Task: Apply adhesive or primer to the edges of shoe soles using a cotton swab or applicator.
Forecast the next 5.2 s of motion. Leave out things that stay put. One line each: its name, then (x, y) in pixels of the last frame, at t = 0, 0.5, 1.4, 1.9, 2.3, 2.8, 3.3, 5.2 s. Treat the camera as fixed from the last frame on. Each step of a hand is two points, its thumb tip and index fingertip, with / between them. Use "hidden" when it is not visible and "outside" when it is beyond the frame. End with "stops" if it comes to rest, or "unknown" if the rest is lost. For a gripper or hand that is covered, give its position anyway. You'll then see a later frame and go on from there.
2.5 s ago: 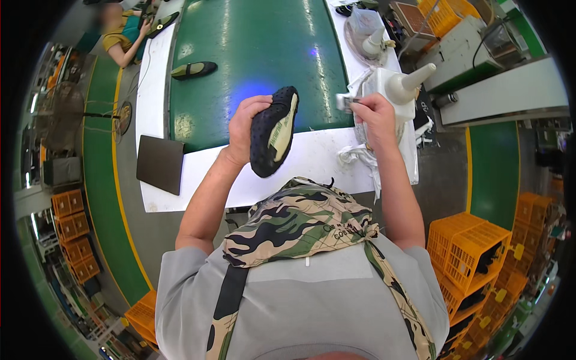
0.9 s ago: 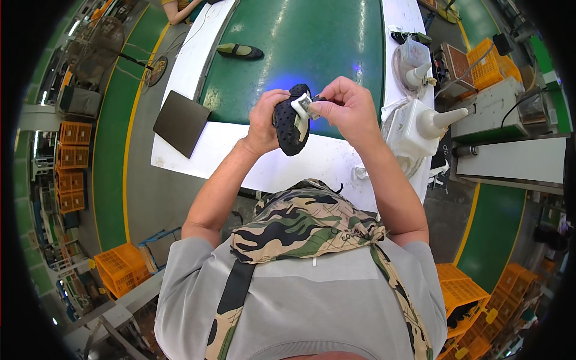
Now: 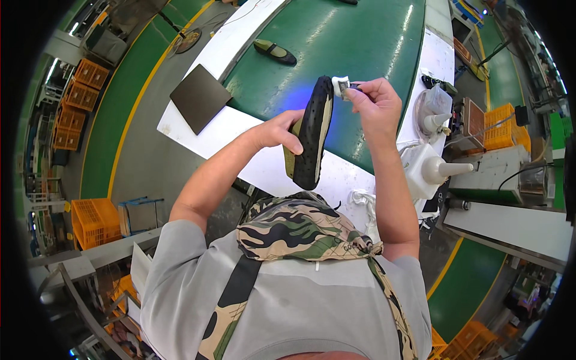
clip applicator with white pad: (342, 86) (348, 87) (319, 131) (303, 188) (281, 181) (239, 152) (230, 116) (232, 164)
olive and black flat shoe: (311, 133) (310, 141) (307, 160) (293, 157) (269, 160) (234, 176) (171, 209) (115, 287)
left hand: (301, 153)/(322, 128) (296, 140)/(324, 127) (294, 147)/(317, 144) (279, 141)/(301, 142) (258, 144)/(281, 142) (224, 165)/(251, 154) (166, 207)/(175, 179) (107, 289)/(105, 280)
right hand: (350, 90)/(356, 91) (352, 96)/(359, 95) (332, 132)/(339, 130) (315, 185)/(322, 178) (289, 181)/(294, 172) (245, 149)/(248, 141) (235, 113)/(240, 109) (233, 158)/(235, 153)

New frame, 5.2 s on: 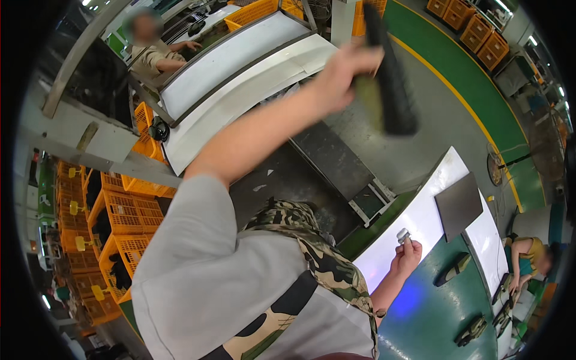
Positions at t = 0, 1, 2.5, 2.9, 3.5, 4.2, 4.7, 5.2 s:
clip applicator with white pad: (403, 237) (373, 205) (356, 198) (361, 218) (354, 235) (334, 168) (344, 196) (353, 212)
olive and black flat shoe: (385, 79) (235, 103) stops
left hand: (376, 50)/(384, 53) (271, 108)/(262, 102) outside outside (269, 92)/(266, 98) unknown
right hand: (408, 241)/(411, 244) (377, 206)/(382, 208) (363, 201)/(369, 201) (368, 220)/(372, 222) (359, 237)/(364, 238) (340, 169)/(348, 168) (352, 197)/(358, 197) (361, 214)/(365, 216)

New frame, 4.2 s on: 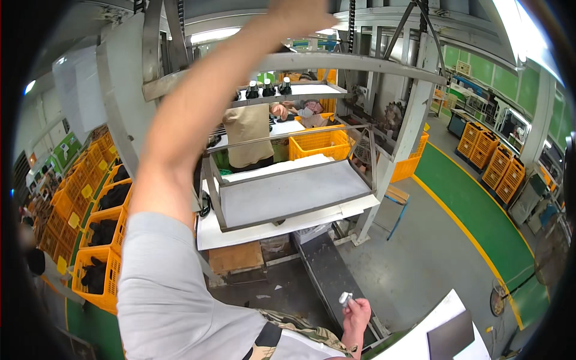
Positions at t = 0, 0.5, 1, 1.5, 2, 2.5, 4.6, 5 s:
clip applicator with white pad: (346, 299) (348, 322) (351, 335) (335, 354) (329, 341) outside outside outside
olive and black flat shoe: hidden hidden hidden (277, 244) (285, 241) (294, 238) hidden hidden
left hand: (340, 23)/outside (275, 59)/(293, 51) (391, 206)/(410, 108) (272, 259)/(272, 256) (232, 224)/(227, 227) (355, 298)/(363, 325) outside outside
right hand: (351, 301)/(357, 301) (354, 323)/(359, 324) (358, 338)/(361, 339) (340, 357)/(345, 358) (335, 343)/(339, 343) outside outside outside

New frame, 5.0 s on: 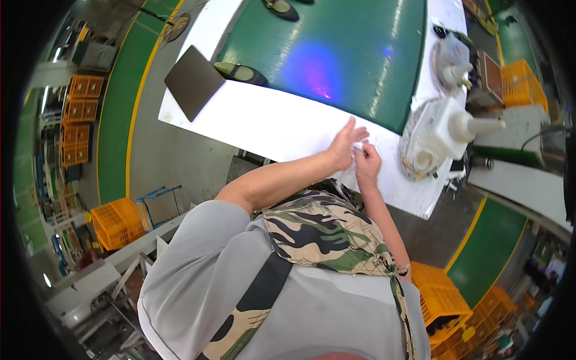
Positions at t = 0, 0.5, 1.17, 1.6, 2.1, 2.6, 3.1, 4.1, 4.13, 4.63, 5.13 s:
clip applicator with white pad: (359, 146) (395, 160) (430, 175) (428, 169) (428, 167) (421, 159) (419, 168) (410, 131) (409, 130) (377, 119) (357, 125)
olive and black flat shoe: (240, 73) (249, 78) (278, 52) (327, 106) (351, 136) (354, 146) (361, 139) (381, 169) (381, 169) (357, 163) (341, 142)
left hand: (350, 117)/(366, 130) (232, 82)/(242, 70) (266, 62)/(271, 52) (312, 94)/(324, 94) (342, 133)/(346, 124) (346, 148)/(350, 136) (355, 142)/(357, 130) (373, 149)/(382, 129) (372, 149)/(382, 129) (352, 143)/(353, 122) (344, 139)/(337, 111)
right hand: (356, 149)/(358, 148) (387, 175)/(389, 171) (433, 176)/(432, 180) (432, 169)/(433, 173) (429, 172)/(433, 172) (425, 164)/(423, 164) (423, 172)/(424, 171) (419, 140)/(424, 140) (417, 137)/(422, 137) (384, 124)/(393, 120) (366, 127)/(377, 122)

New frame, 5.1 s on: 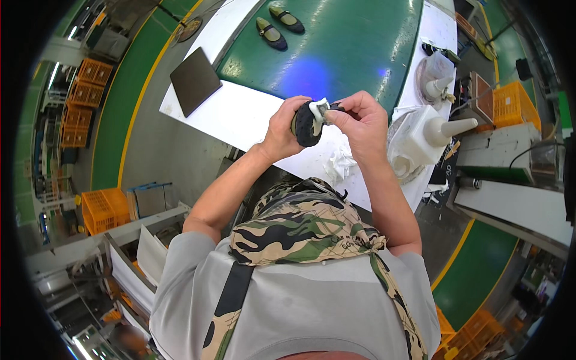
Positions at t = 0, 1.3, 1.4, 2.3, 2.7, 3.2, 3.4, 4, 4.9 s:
clip applicator with white pad: (321, 110) (246, 159) (243, 159) (208, 195) (199, 201) (197, 213) (209, 199) (234, 167) (270, 167)
olive and black flat shoe: (307, 124) (230, 173) (228, 175) (196, 199) (191, 207) (183, 235) (194, 268) (234, 317) (231, 325)
left hand: (316, 130)/(309, 102) (230, 164)/(250, 145) (227, 165)/(247, 145) (196, 185)/(206, 179) (191, 193)/(200, 186) (184, 227)/(189, 217) (199, 266)/(200, 259) (238, 322)/(242, 320) (235, 273)/(232, 277)
right hand: (329, 112)/(340, 109) (253, 148)/(256, 142) (249, 149)/(251, 142) (213, 191)/(213, 186) (205, 199)/(202, 194) (198, 208)/(194, 203) (209, 195)/(206, 189) (232, 164)/(232, 158) (273, 161)/(274, 157)

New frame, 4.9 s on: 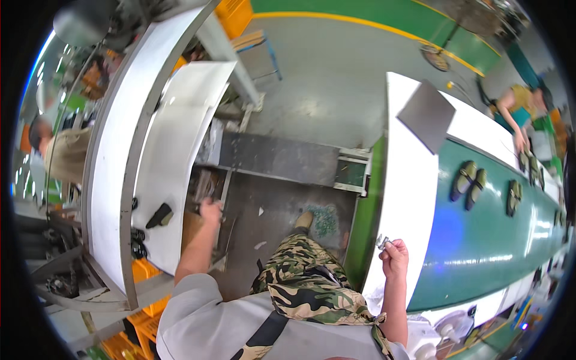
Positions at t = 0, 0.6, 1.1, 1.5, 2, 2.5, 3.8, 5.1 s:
clip applicator with white pad: (383, 242) (412, 306) (408, 314) (423, 308) (480, 274) (471, 285) (476, 317) (453, 288)
olive and black flat shoe: (463, 180) (463, 180) (451, 184) (451, 192) (460, 222) (443, 264) (445, 281) (409, 270)
left hand: (224, 203)/(216, 198) (423, 212)/(434, 203) (456, 182)/(464, 188) (456, 181)/(461, 183) (475, 227)/(475, 224) (457, 284)/(479, 278) (434, 308)/(462, 301) (431, 286)/(435, 281)
right hand: (389, 244)/(394, 245) (411, 311)/(412, 314) (406, 319)/(405, 323) (423, 312)/(420, 317) (479, 281)/(478, 286) (470, 289)/(471, 293) (476, 322)/(476, 324) (454, 292)/(459, 294)

